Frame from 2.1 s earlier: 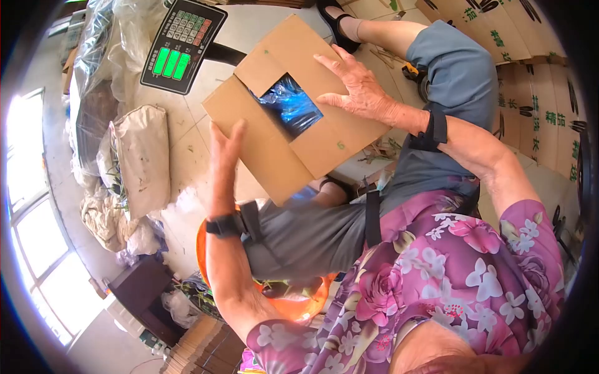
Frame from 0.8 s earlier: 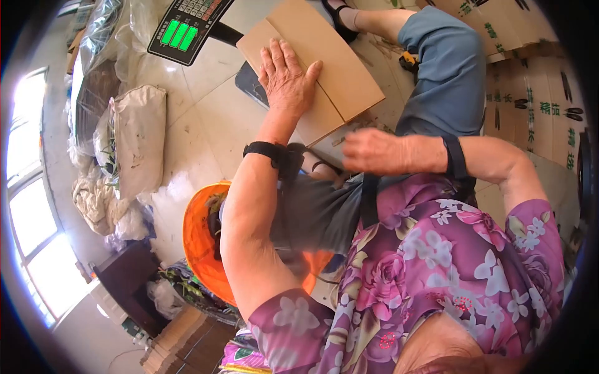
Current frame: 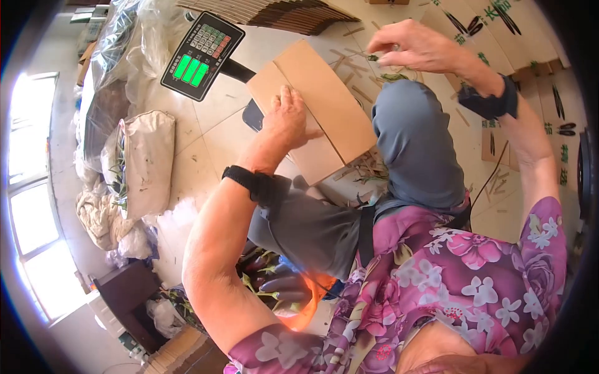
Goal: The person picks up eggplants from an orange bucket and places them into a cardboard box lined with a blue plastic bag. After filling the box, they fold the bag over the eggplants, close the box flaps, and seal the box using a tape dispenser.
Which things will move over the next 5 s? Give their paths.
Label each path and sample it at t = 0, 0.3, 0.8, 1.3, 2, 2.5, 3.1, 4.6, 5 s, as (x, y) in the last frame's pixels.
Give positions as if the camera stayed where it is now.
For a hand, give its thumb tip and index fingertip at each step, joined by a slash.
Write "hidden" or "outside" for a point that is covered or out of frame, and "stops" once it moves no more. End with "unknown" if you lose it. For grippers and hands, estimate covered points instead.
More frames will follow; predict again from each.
cardboard box with green print: (312, 110) (319, 131) (334, 146) (345, 141) (341, 134) (353, 131) stops
yellow tape dispenser: (414, 104) (414, 104) (414, 104) (414, 104) (423, 79) (345, 81) (329, 120) (324, 138) (337, 134)
left hand: (318, 132)/(293, 90) (324, 153)/(301, 106) (320, 112)/(297, 78) (321, 77)/(304, 72) (314, 71)/(301, 65) (262, 81)/(286, 77) (292, 119)/(304, 123) (311, 144)/(307, 143) (286, 109)/(270, 100)
right hand: (383, 61)/(375, 48) (291, 84)/(286, 59) (298, 85)/(301, 72) (457, 127)/(453, 111) (432, 88)/(422, 65) (373, 104)/(352, 57) (366, 118)/(332, 86) (365, 131)/(331, 107) (371, 129)/(341, 103)

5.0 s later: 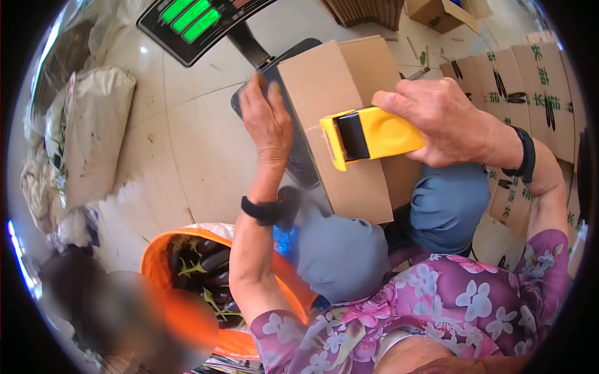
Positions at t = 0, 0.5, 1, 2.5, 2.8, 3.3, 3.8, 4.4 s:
cardboard box with green print: (348, 126) (346, 128) (350, 133) (321, 121) (316, 123) (312, 131) (332, 123) (299, 120)
yellow tape dispenser: (370, 136) (364, 138) (432, 116) (335, 117) (415, 104) (400, 112) (408, 112) (309, 108)
left hand: (287, 90)/(268, 75) (353, 80)/(333, 33) (349, 71)/(336, 36) (277, 104)/(268, 97) (267, 103)/(262, 100) (251, 117)/(269, 118) (269, 102)/(289, 105) (250, 72)/(250, 88)
right hand: (402, 138)/(382, 102) (402, 141)/(388, 109) (452, 120)/(444, 91) (375, 119)/(357, 90) (430, 117)/(430, 86) (407, 122)/(407, 99) (434, 121)/(426, 87) (352, 112)/(339, 81)

